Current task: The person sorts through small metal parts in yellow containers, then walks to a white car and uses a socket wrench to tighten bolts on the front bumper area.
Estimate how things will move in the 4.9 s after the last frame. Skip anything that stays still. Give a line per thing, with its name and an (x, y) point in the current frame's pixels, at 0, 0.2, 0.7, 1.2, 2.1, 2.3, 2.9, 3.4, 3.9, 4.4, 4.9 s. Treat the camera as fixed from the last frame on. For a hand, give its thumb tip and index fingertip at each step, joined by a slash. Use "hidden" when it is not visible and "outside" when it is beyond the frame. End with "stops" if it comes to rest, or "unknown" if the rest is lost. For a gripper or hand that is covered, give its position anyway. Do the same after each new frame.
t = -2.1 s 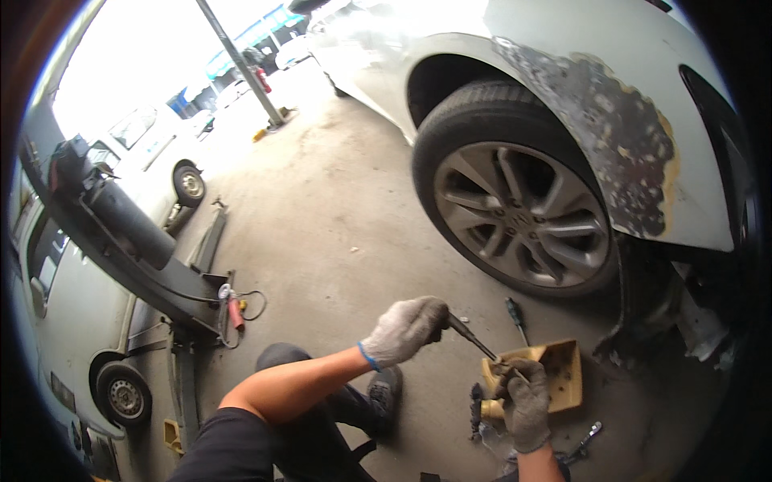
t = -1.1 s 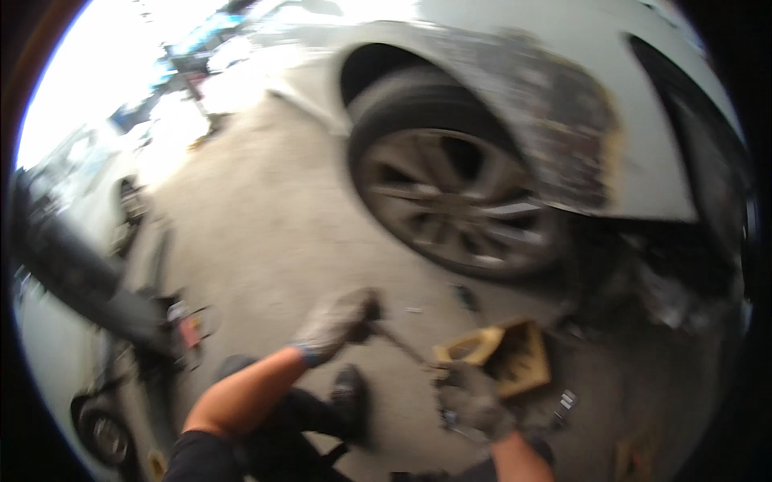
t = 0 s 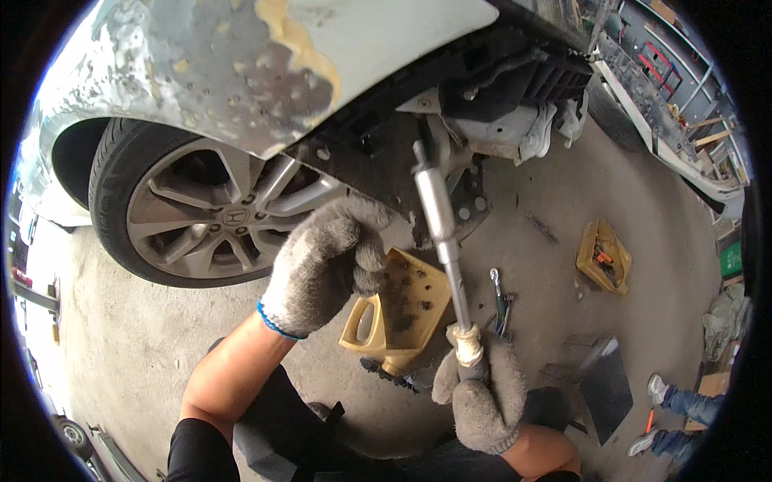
socket wrench with long metal shaft and taped handle: (457, 289) (457, 279) (423, 262) (412, 249) (380, 251) (391, 252) (391, 220) (384, 224) (422, 233) (406, 244) (404, 220)
left hand: (346, 220)/(376, 218) (339, 185)/(370, 177) (330, 155)/(359, 152) (331, 163)/(356, 164) (347, 180)/(357, 169) (328, 164)/(349, 156) (347, 194)/(342, 161) (331, 167)/(332, 142) (358, 148)/(377, 132) (328, 117)/(341, 116) (358, 124)/(368, 124)
right hand: (454, 385)/(456, 333) (457, 377)/(464, 317) (426, 374)/(427, 337) (420, 364)/(425, 308) (351, 394)/(411, 327) (344, 389)/(438, 318) (345, 362)/(400, 264) (386, 343)/(401, 262) (436, 349)/(469, 267) (408, 346)/(438, 281) (416, 309)/(456, 256)

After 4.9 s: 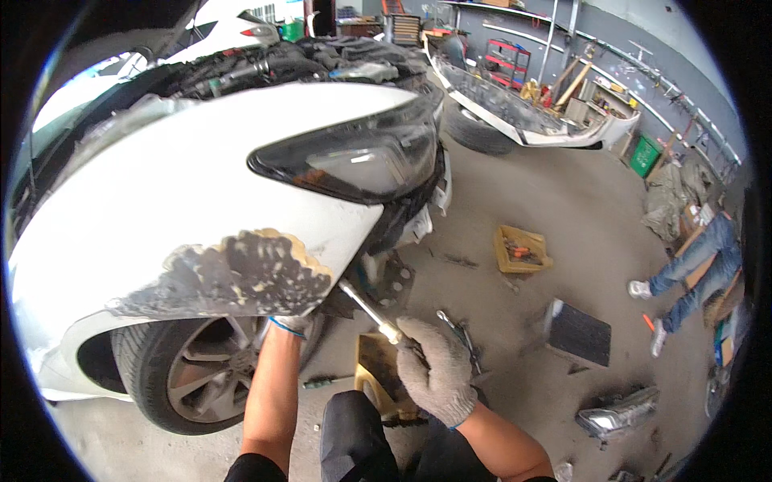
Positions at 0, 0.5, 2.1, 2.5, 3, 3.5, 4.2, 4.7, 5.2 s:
socket wrench with long metal shaft and taped handle: (376, 318) (374, 325) (392, 327) (381, 328) (382, 328) (377, 328) (379, 331) (378, 326) (389, 329)
left hand: (311, 269)/(315, 265) (310, 280)/(311, 267) (314, 270)/(324, 260) (324, 274)/(328, 261) (325, 269)/(325, 259) (315, 268)/(316, 260) (329, 271)/(330, 267) (321, 267)/(320, 261) (336, 272)/(337, 263)
right hand: (401, 350)/(405, 321) (393, 366)/(403, 339) (405, 358)/(417, 336) (400, 358)/(406, 347) (397, 368)/(414, 340) (396, 361)/(412, 339) (394, 366)/(409, 342) (396, 359)/(411, 337) (407, 364)/(419, 348)

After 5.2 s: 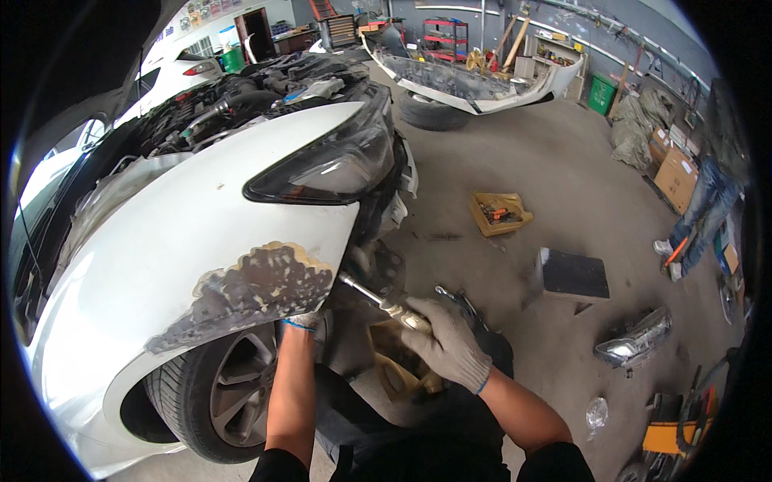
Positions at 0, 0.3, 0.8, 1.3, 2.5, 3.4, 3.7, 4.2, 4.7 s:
socket wrench with long metal shaft and taped handle: (384, 304) (357, 307) (380, 306) (378, 302) (379, 302) (389, 293) stops
left hand: (326, 271)/(325, 264) (287, 275)/(285, 264) (299, 262)/(305, 268) (312, 268)/(316, 267) (322, 261)/(317, 247) (285, 249)/(302, 221) (300, 251)/(312, 226) (306, 260)/(311, 238) (312, 246)/(312, 225)
right hand: (408, 329)/(415, 313) (391, 338)/(395, 324) (409, 328)/(414, 310) (403, 327)/(406, 304) (413, 315)/(415, 300) (413, 312)/(412, 306) (409, 318)/(410, 295) (413, 317)/(408, 314) (412, 307)/(408, 308)

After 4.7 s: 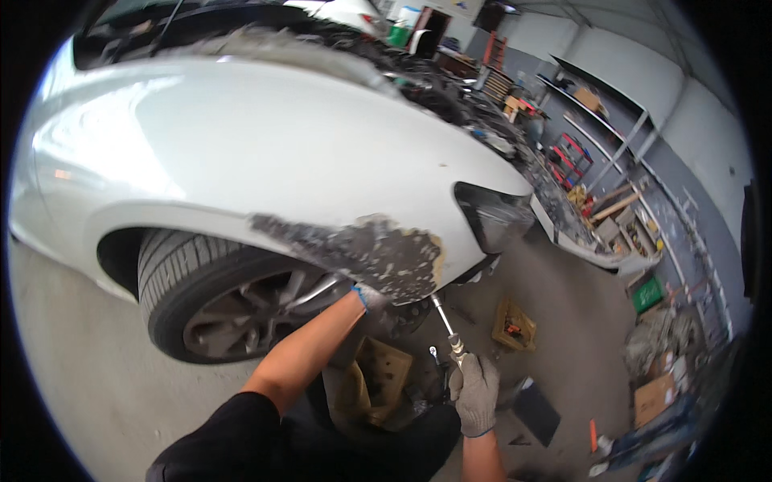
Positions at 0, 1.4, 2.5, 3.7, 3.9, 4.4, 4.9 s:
socket wrench with long metal shaft and taped handle: (452, 336) (484, 348) (457, 335) (455, 331) stops
left hand: (422, 258)/(429, 243) (455, 262)/(464, 248) (420, 275)/(423, 257) (400, 263)/(405, 257) (399, 263)/(404, 250) (403, 262)/(410, 254) (394, 260)/(401, 248)
right hand: (465, 358)/(457, 356) (478, 356)/(489, 347) (457, 362)/(475, 346) (462, 352)/(456, 363) (454, 357)/(464, 350) (454, 354)/(468, 346) (452, 356)/(462, 343)

